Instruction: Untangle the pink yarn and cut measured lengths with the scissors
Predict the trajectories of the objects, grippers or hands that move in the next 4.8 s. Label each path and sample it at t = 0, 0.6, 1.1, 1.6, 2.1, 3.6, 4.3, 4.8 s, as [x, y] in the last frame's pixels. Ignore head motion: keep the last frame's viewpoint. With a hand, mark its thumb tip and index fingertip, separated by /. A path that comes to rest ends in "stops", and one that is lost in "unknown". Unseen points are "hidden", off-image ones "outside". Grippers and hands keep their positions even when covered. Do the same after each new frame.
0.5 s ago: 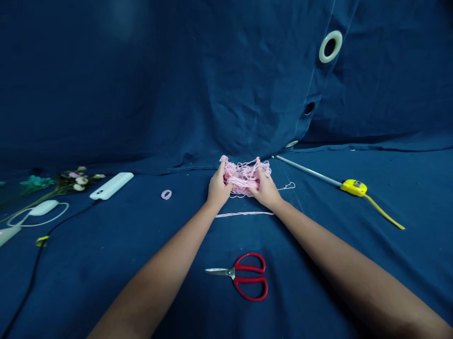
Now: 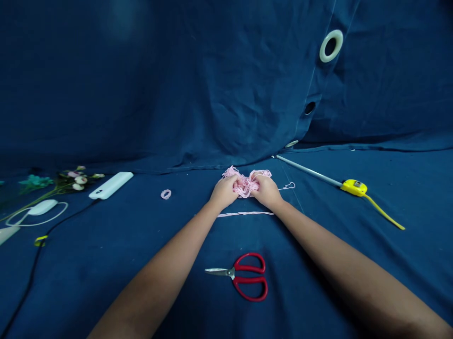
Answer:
tangled pink yarn bundle: [246, 185] [245, 185] [245, 185] [245, 185] [247, 183] [245, 175] [244, 181] [244, 182]
left hand: [239, 190]/[241, 186] [239, 189]/[243, 185] [239, 190]/[243, 180] [242, 188]/[247, 187] [236, 188]/[238, 188] [227, 183]/[216, 164] [229, 184]/[230, 176] [224, 178]/[224, 174]
right hand: [252, 189]/[248, 183] [249, 193]/[244, 183] [249, 193]/[247, 193] [247, 193]/[243, 183] [255, 187]/[252, 180] [260, 179]/[276, 163] [252, 185]/[251, 174] [266, 175]/[263, 170]

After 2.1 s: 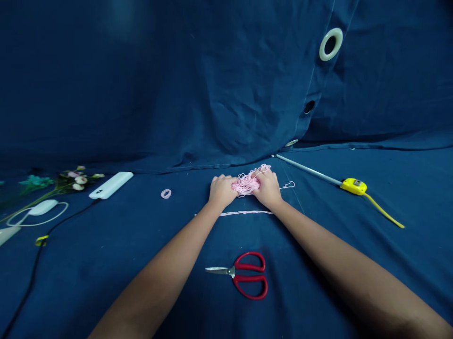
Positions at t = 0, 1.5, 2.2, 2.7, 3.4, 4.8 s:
tangled pink yarn bundle: [247, 183] [244, 174] [244, 180] [243, 181] [242, 180] [241, 178]
left hand: [236, 187]/[238, 188] [226, 182]/[215, 163] [229, 183]/[230, 175] [223, 178]/[223, 173] [237, 186]/[232, 170] [228, 180]/[229, 178]
right hand: [255, 186]/[252, 180] [260, 179]/[276, 163] [252, 184]/[250, 174] [266, 174]/[262, 170] [245, 193]/[245, 175] [255, 181]/[255, 180]

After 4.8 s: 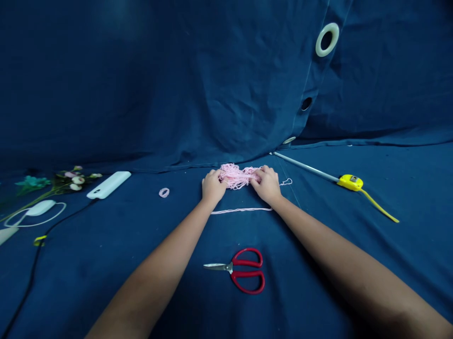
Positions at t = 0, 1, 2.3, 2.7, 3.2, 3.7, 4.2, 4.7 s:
left hand: [226, 179]/[227, 176] [236, 185]/[240, 181] [234, 183]/[235, 174] [235, 188]/[238, 184] [233, 180]/[237, 177] [220, 174]/[221, 169] [229, 176]/[228, 164] [239, 180]/[240, 174]
right hand: [252, 179]/[252, 178] [244, 186]/[243, 165] [246, 183]/[244, 178] [246, 188]/[241, 177] [257, 176]/[256, 174] [260, 174]/[259, 169] [252, 180]/[248, 175] [248, 183]/[245, 176]

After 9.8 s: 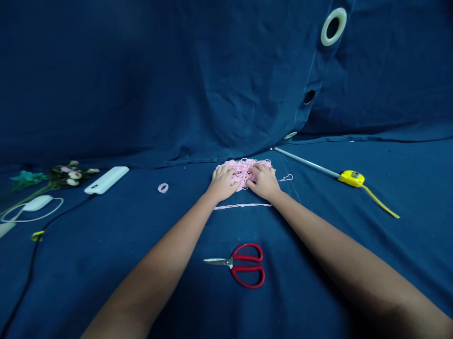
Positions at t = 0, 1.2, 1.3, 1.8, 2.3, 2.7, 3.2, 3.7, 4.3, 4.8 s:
left hand: [238, 182]/[238, 174] [234, 178]/[236, 181] [236, 179]/[238, 174] [234, 177]/[230, 182] [245, 182]/[248, 173] [241, 181]/[243, 177] [236, 174]/[239, 174] [232, 177]/[235, 177] [240, 183]/[240, 167] [239, 182]/[239, 178]
right hand: [248, 180]/[248, 175] [245, 182]/[243, 178] [246, 179]/[245, 173] [248, 178]/[247, 175] [249, 178]/[248, 175] [250, 177]/[248, 175] [256, 172]/[254, 170] [250, 177]/[252, 173] [245, 181]/[241, 171] [245, 180]/[242, 176]

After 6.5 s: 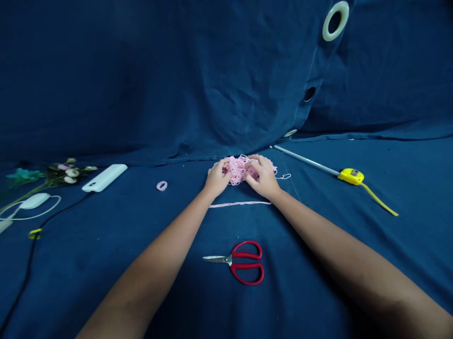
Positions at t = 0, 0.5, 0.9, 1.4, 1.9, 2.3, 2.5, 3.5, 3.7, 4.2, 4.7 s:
left hand: [229, 172]/[232, 165] [239, 180]/[240, 166] [240, 178]/[238, 176] [231, 173]/[230, 166] [238, 177]/[239, 177] [238, 179]/[243, 174] [234, 173]/[236, 173] [237, 176]/[237, 167] [232, 175]/[236, 174] [239, 180]/[239, 173] [235, 176]/[240, 165]
right hand: [246, 174]/[244, 170] [244, 178]/[245, 168] [245, 177]/[245, 172] [253, 170]/[253, 169] [244, 179]/[241, 169] [243, 178]/[241, 170] [247, 173]/[247, 173] [244, 179]/[246, 163] [250, 174]/[248, 173] [245, 181]/[244, 173] [242, 181]/[245, 162]

